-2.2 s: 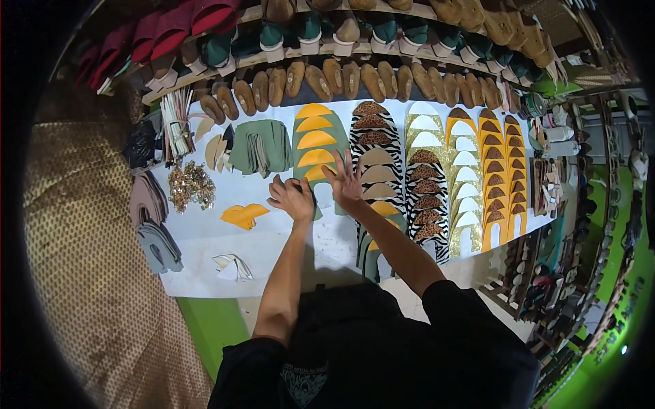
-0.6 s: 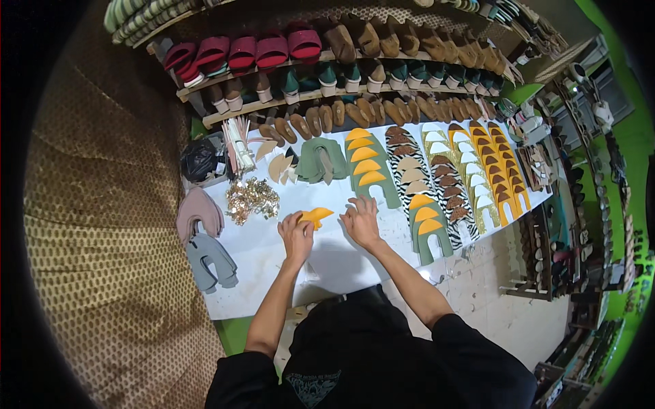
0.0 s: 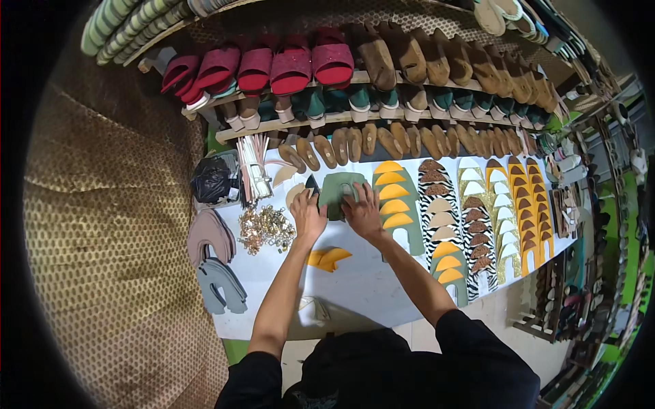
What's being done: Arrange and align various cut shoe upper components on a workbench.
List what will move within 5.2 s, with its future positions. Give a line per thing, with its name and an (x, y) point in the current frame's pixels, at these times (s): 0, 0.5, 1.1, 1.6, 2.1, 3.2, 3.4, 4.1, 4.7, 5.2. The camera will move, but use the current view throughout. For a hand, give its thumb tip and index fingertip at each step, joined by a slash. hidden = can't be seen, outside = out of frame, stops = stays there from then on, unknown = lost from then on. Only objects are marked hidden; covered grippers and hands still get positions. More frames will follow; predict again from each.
green U-shaped shoe upper: (340, 188) (341, 187) (343, 188) (339, 215) (337, 246) (424, 320) (429, 320) (395, 316) (354, 323) (329, 321)
left hand: (324, 207)/(316, 195) (327, 193)/(323, 189) (339, 202)/(336, 196) (335, 222)/(328, 213) (329, 234)/(323, 225) (412, 312)/(411, 307) (417, 315)/(414, 313) (399, 319)/(393, 310) (343, 316)/(338, 308) (320, 315)/(317, 309)
right hand: (345, 207)/(345, 195) (342, 203)/(342, 191) (350, 200)/(350, 194) (352, 226)/(354, 213) (356, 246)/(359, 236) (431, 308)/(435, 304) (433, 314)/(437, 306) (411, 312)/(415, 306) (367, 315)/(373, 310) (347, 318)/(353, 311)

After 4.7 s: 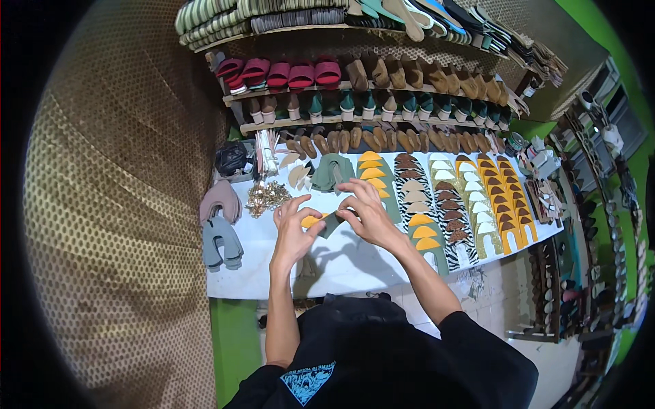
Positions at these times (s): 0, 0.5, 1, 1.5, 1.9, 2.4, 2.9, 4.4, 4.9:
green U-shaped shoe upper: (331, 222) (309, 217) (318, 218) (339, 213) (361, 215) (375, 211) (354, 217) (360, 207) (376, 205)
left hand: (324, 226)/(320, 219) (305, 219)/(303, 215) (308, 216)/(308, 198) (327, 210)/(327, 210) (358, 220)/(350, 213) (367, 220)/(361, 217) (342, 210)/(340, 206) (355, 219)/(348, 215) (368, 204)/(364, 200)
right hand: (341, 215)/(347, 212) (325, 217)/(331, 215) (326, 220)/(331, 217) (351, 213)/(355, 209) (367, 208)/(370, 203) (374, 206)/(379, 200) (354, 214)/(357, 208) (368, 215)/(370, 204) (379, 205)/(383, 197)

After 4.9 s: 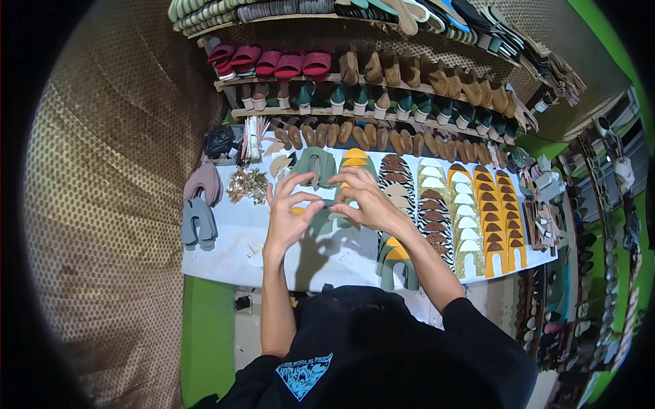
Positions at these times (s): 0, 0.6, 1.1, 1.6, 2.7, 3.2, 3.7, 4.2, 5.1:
green U-shaped shoe upper: (326, 212) (315, 203) (310, 216) (307, 231) (317, 265) (314, 265) (322, 266) stops
yellow half-moon toe piece: (299, 212) (299, 212) (299, 212) (299, 212) (299, 212) (299, 212) (299, 213) (291, 221) (293, 241)
left hand: (324, 208)/(321, 203) (300, 212)/(296, 210) (298, 219)/(293, 215) (286, 235)/(283, 235) (297, 269)/(300, 252) (299, 268)/(301, 257) (275, 252)/(276, 245) (275, 251)/(273, 236) (289, 245)/(292, 242)
right hand: (336, 210)/(342, 203) (329, 206)/(336, 196) (311, 213)/(313, 210) (325, 236)/(326, 234) (331, 269)/(327, 253) (321, 267)/(320, 256) (312, 226)/(306, 213) (307, 224)/(307, 217) (316, 242)/(313, 236)

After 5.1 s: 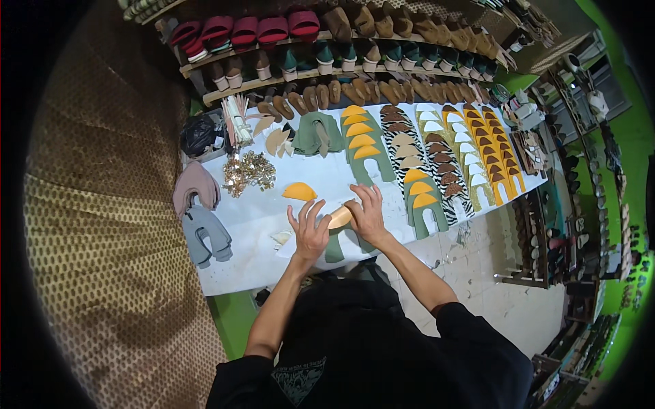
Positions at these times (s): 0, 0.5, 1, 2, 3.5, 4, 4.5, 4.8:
yellow half-moon toe piece: (339, 217) (364, 214) (376, 213) (340, 206) (342, 208) (357, 201) (366, 206) (362, 210)
left hand: (325, 222)/(328, 218) (349, 219)/(349, 214) (364, 217)/(362, 214) (335, 215)/(334, 210) (334, 213)/(332, 211) (341, 207)/(339, 208) (345, 216)/(342, 216) (342, 221)/(337, 222)
right hand: (352, 210)/(350, 205) (375, 211)/(375, 206) (381, 210)/(383, 205) (350, 212)/(347, 208) (351, 209)/(350, 208) (367, 197)/(367, 199) (384, 200)/(383, 200) (379, 205)/(381, 206)

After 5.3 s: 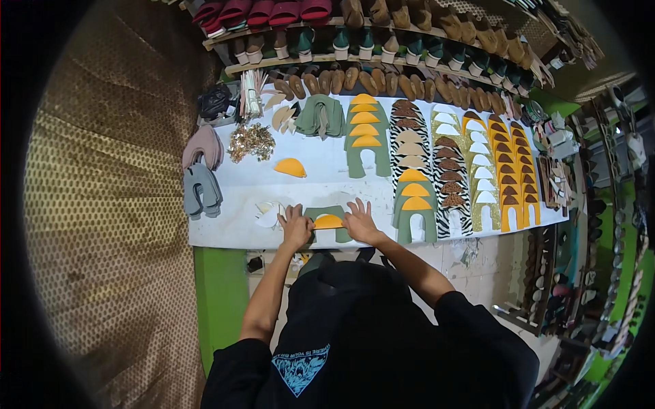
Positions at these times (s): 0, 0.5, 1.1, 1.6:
yellow half-moon toe piece: (327, 222) (326, 207) stops
left hand: (311, 226)/(309, 226) (308, 210)/(308, 211) (309, 212)/(308, 212) (307, 210)/(305, 204)
right hand: (345, 223)/(347, 220) (340, 208)/(344, 206) stops

